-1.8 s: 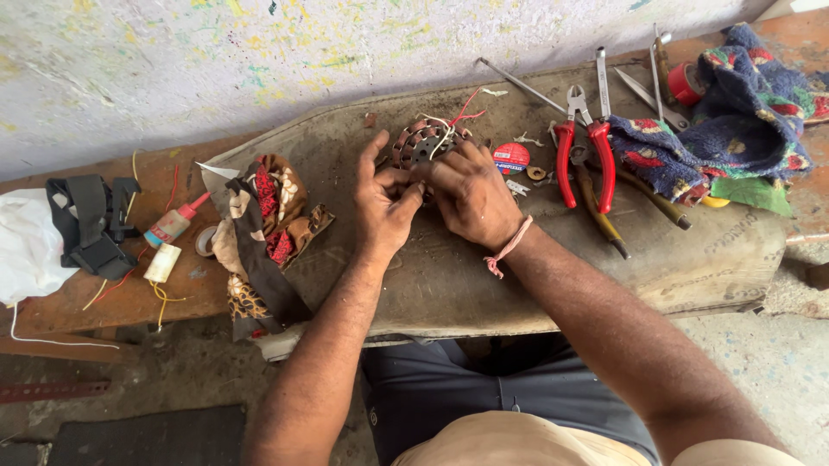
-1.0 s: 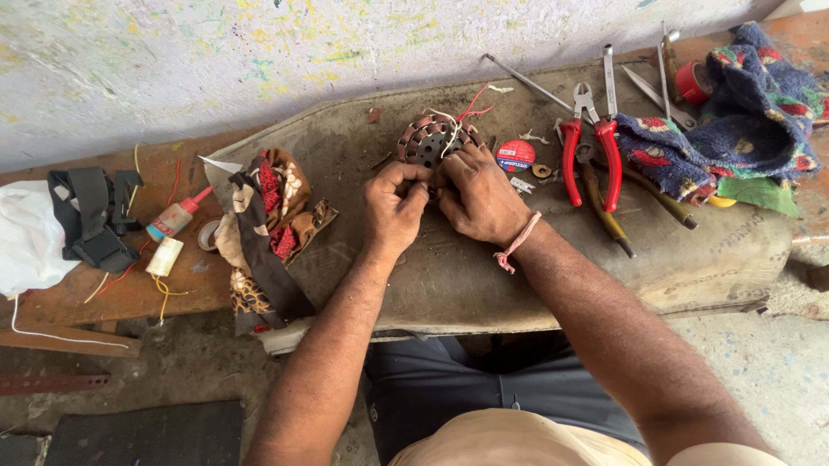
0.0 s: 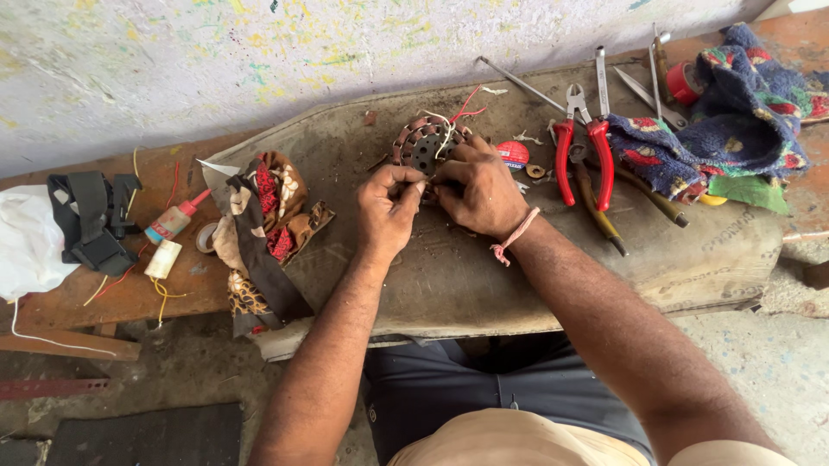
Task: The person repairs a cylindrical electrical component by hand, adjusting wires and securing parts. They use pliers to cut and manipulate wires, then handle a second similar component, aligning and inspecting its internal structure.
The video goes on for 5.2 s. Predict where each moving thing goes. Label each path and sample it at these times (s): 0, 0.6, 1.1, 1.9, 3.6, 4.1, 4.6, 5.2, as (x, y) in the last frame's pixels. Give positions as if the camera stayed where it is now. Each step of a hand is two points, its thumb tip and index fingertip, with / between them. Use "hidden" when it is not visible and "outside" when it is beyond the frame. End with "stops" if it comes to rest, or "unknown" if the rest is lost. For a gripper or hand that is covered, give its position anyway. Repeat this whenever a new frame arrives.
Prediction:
large copper-wound stator with perforated core: (434, 158) (433, 157) (434, 157) (435, 154) (449, 162) (438, 166) (379, 159) (321, 166)
small blue-rimmed stator with taped coils: hidden hidden hidden hidden hidden hidden (652, 306) (465, 184)
left hand: (420, 182)/(418, 181) (420, 181)/(416, 174) (426, 184)/(422, 175) (421, 177)/(415, 172) (404, 178)/(399, 166) (455, 158)/(434, 129) (379, 130)/(362, 130) (306, 139)/(290, 139)

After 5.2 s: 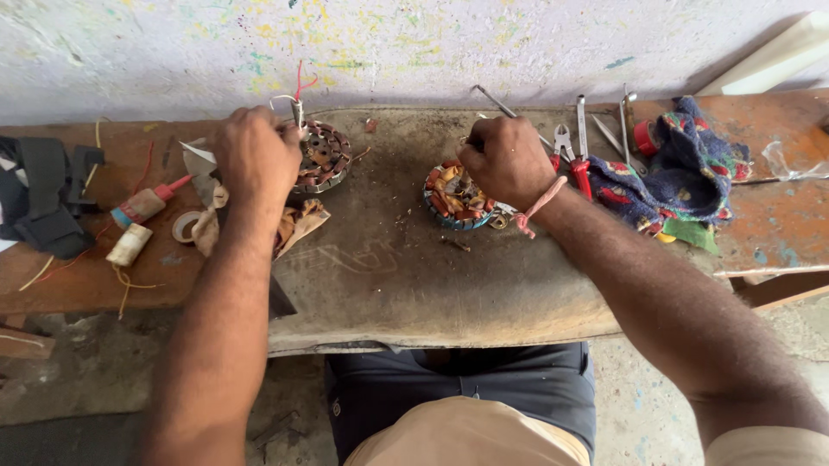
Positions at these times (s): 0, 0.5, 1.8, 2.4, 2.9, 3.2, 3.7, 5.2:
left hand: (297, 126)/(279, 124) (468, 238)/(450, 134) (463, 227)/(449, 132) (461, 227)/(454, 138) (460, 227)/(457, 140) (458, 226)/(456, 139) (461, 226)/(455, 138) (458, 229)/(447, 134)
right hand: (466, 148)/(475, 155) (516, 145)/(512, 136) (473, 217)/(472, 195) (480, 214)/(481, 194) (480, 207)/(477, 191) (480, 205)/(480, 189) (484, 209)/(480, 194) (504, 188)/(503, 178)

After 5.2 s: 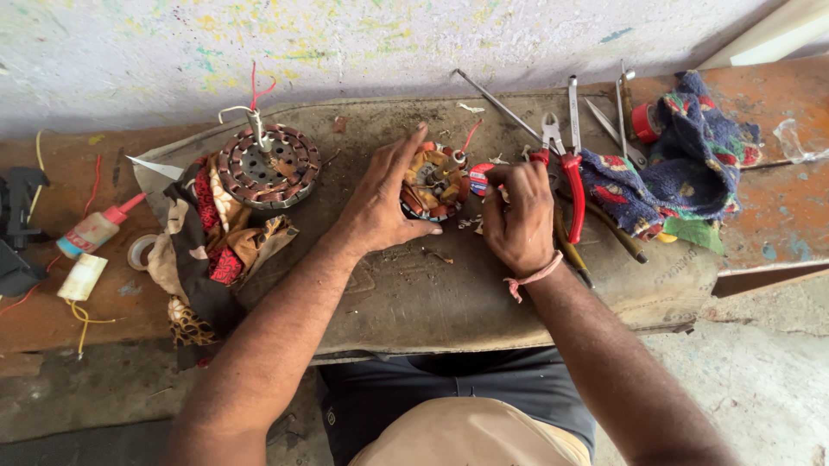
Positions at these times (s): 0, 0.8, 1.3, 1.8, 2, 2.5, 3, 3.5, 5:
left hand: (441, 235)/(420, 130) (444, 222)/(443, 200) (443, 221)/(442, 201) (440, 211)/(431, 185) (419, 182)/(401, 127) (448, 224)/(415, 116) (441, 220)/(431, 142) (446, 227)/(432, 145) (416, 193)/(417, 130)
right hand: (489, 190)/(487, 179) (482, 192)/(475, 171) (461, 210)/(458, 195) (457, 213)/(456, 200) (471, 197)/(470, 184) (468, 202)/(470, 178) (456, 210)/(456, 161) (468, 205)/(466, 162) (469, 198)/(469, 174)

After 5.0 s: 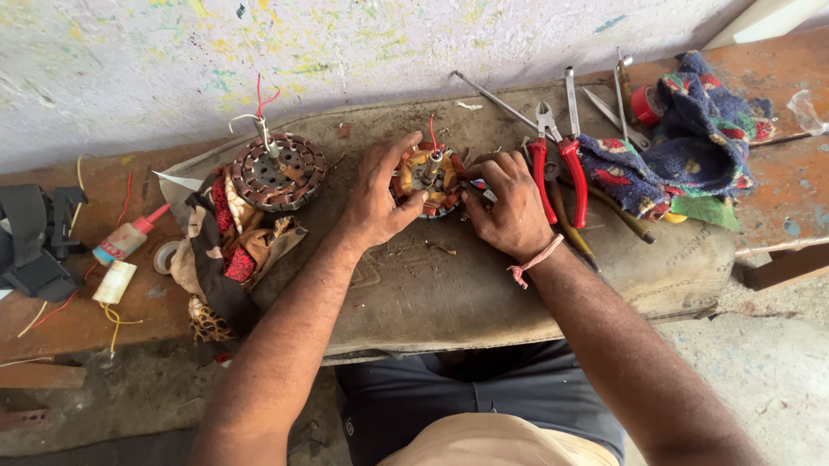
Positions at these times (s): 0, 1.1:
left hand: (421, 196)/(417, 136) (428, 129)/(437, 119)

